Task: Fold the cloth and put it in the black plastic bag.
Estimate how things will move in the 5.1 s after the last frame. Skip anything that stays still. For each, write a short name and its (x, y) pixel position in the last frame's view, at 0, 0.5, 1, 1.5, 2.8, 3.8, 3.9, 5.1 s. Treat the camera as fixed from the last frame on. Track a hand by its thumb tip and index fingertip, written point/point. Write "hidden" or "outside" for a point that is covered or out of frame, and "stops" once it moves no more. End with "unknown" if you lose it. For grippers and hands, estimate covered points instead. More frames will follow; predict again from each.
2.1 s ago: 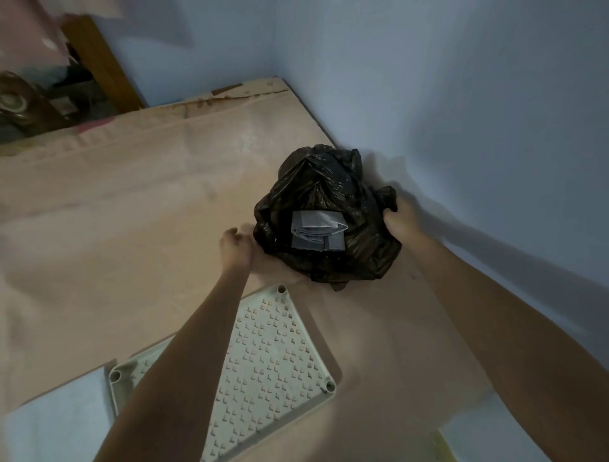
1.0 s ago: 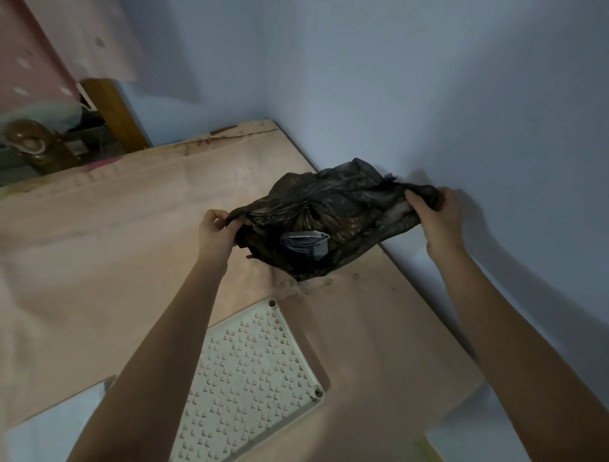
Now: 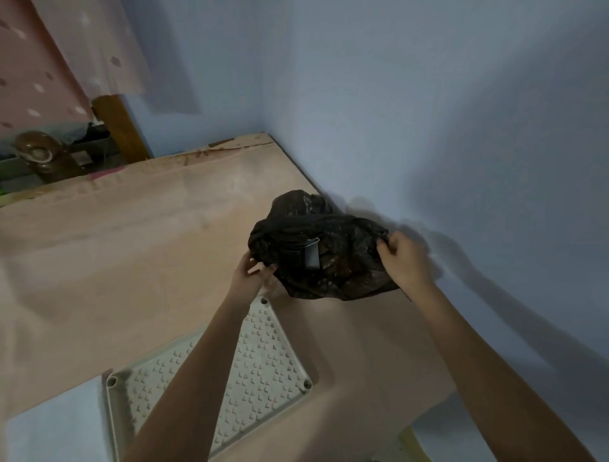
black plastic bag: (322, 250) (328, 243) (305, 239) (322, 195) (339, 230) (341, 246) (339, 246) (338, 251)
left hand: (273, 264)/(262, 247) (235, 253)/(236, 256) (185, 206)/(188, 218) (236, 85)/(234, 87) (331, 157)/(346, 139) (350, 177)/(341, 178) (345, 162)/(359, 179) (335, 201)/(345, 204)
right hand: (379, 239)/(388, 254) (391, 226)/(397, 236) (407, 259)/(405, 243) (439, 108)/(437, 119) (375, 153)/(367, 147) (355, 175)/(339, 176) (355, 173)/(339, 174) (350, 176)/(334, 187)

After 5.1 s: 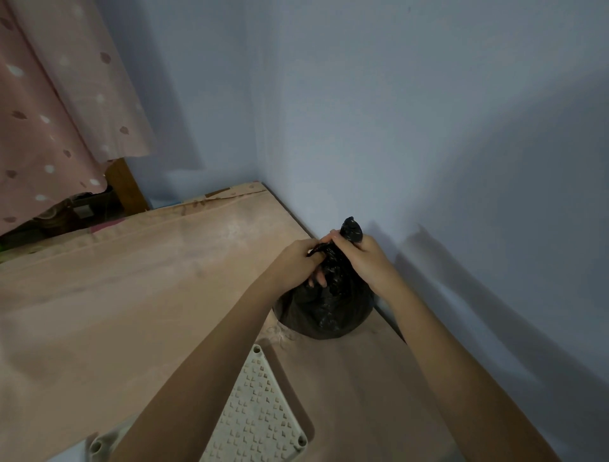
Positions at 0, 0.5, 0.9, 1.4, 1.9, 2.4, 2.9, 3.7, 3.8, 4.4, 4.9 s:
black plastic bag: (324, 301) (327, 291) (320, 283) (320, 290) (320, 292) (321, 291) (313, 284) (321, 283) (321, 283) (323, 285) (315, 271)
left hand: (320, 253)/(329, 255) (314, 230)/(317, 230) (276, 241)/(274, 235) (293, 250)/(294, 251) (279, 257)/(286, 273) (266, 279)/(268, 288) (289, 254)/(249, 231) (318, 290)/(313, 271) (319, 291)/(313, 272) (314, 349)/(317, 296) (300, 306)/(305, 276)
right hand: (331, 231)/(318, 241) (341, 230)/(327, 234) (367, 241)/(354, 245) (355, 258)/(348, 260) (358, 268)/(350, 270) (371, 290)/(363, 296) (324, 289)/(331, 263) (321, 299)/(324, 280) (323, 299)/(325, 281) (329, 336)/(349, 290) (330, 323)/(333, 285)

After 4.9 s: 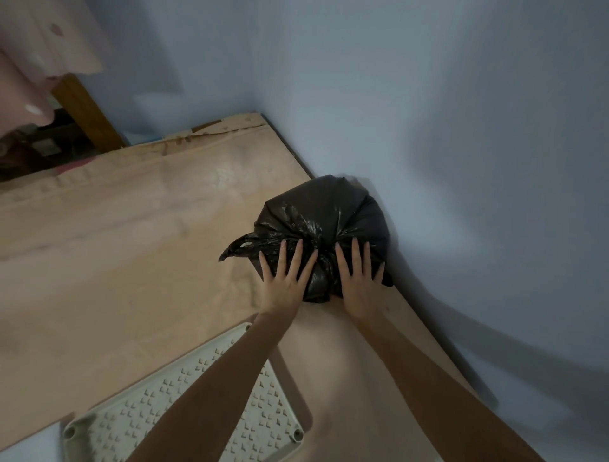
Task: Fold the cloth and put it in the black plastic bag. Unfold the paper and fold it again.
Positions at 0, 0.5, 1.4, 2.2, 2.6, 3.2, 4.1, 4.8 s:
black plastic bag: (322, 234) (319, 227) (321, 208) stops
white and grey paper pad: (33, 446) (33, 446) (33, 446) (33, 446) (33, 446) (79, 438) outside outside
left hand: (301, 279)/(310, 246) (312, 295)/(305, 242) (257, 350)/(259, 336) outside outside outside outside outside
right hand: (337, 298)/(343, 254) (319, 281)/(339, 241) (285, 357)/(291, 322) outside outside outside outside outside

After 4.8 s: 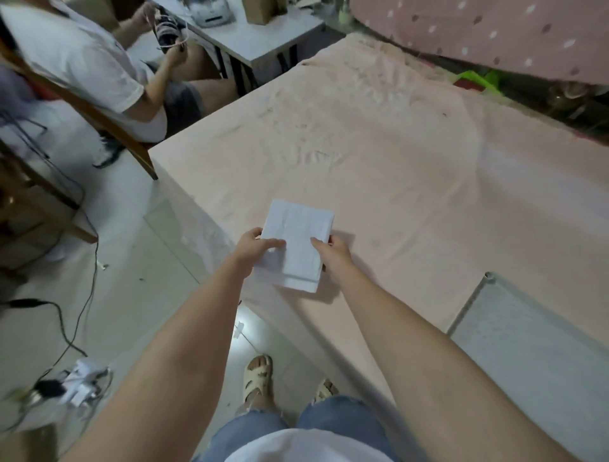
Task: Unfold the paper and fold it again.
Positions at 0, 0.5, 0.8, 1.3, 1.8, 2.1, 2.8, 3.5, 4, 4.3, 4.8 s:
white and grey paper pad: (295, 245) (274, 232) (278, 226) (302, 206) (300, 204) (300, 203) (308, 183) (322, 196) (321, 193) (321, 191) (330, 177)
left hand: (284, 243)/(278, 237) (260, 226)/(259, 218) (263, 215)/(263, 211) (289, 194)/(284, 187) (285, 193)/(292, 173) (273, 211)/(295, 193) (316, 142)/(321, 132) (343, 152)/(350, 140) (327, 178)/(350, 162) (323, 170)/(337, 161) (365, 108)/(373, 104)
right hand: (311, 240)/(314, 240) (284, 230)/(292, 231) (287, 225)/(296, 228) (309, 205)/(318, 211) (303, 211)/(327, 205) (292, 223)/(309, 201) (339, 160)/(348, 153) (365, 164)/(383, 159) (339, 183)/(355, 165) (344, 180)/(355, 165) (378, 139)/(384, 145)

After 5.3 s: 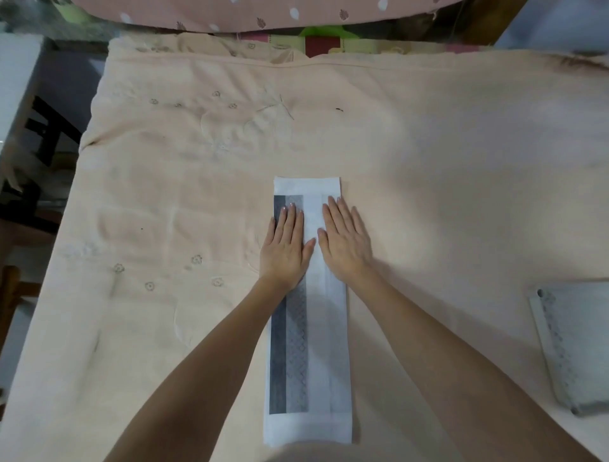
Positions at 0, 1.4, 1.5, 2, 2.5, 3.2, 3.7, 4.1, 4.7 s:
white and grey paper pad: (308, 303) (310, 317) (312, 317) (307, 327) (342, 340) (402, 316) (397, 311) (403, 326) (395, 332)
left hand: (310, 239)/(296, 212) (331, 275)/(312, 259) (318, 270)/(311, 253) (305, 262)/(306, 248) (374, 260)/(371, 250) (474, 268)/(464, 263) (472, 278)/(460, 267) (363, 270)/(359, 268) (306, 294)/(289, 281)
right hand: (321, 227)/(329, 201) (305, 350)/(314, 360) (308, 349)/(313, 362) (319, 349)/(325, 344) (388, 364)/(394, 356) (502, 360)/(498, 362) (489, 368)/(499, 367) (393, 365)/(394, 354) (308, 374)/(326, 360)

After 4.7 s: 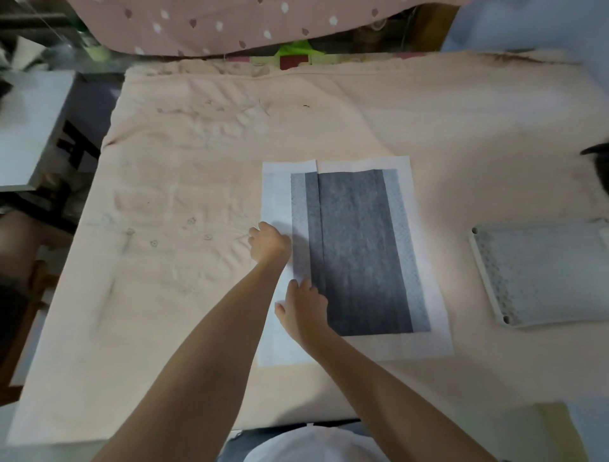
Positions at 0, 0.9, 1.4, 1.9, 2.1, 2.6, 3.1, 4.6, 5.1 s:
white and grey paper pad: (347, 259) (344, 258) (329, 261) (289, 267) (284, 264) (278, 256) (286, 256) (286, 271) (286, 271)
left hand: (277, 239)/(264, 232) (281, 231)/(281, 235) (243, 214)/(243, 214) (164, 230)/(166, 229) (151, 235)/(153, 234) (150, 239)/(152, 239) (152, 259)/(149, 259) (291, 374)/(292, 327) (283, 356)/(291, 325)
right hand: (278, 295)/(293, 287) (285, 292)/(290, 282) (238, 280)/(246, 282) (166, 300)/(178, 299) (154, 302)/(164, 302) (143, 305)/(155, 311) (183, 311)/(189, 311) (317, 370)/(318, 341) (319, 391)/(319, 355)

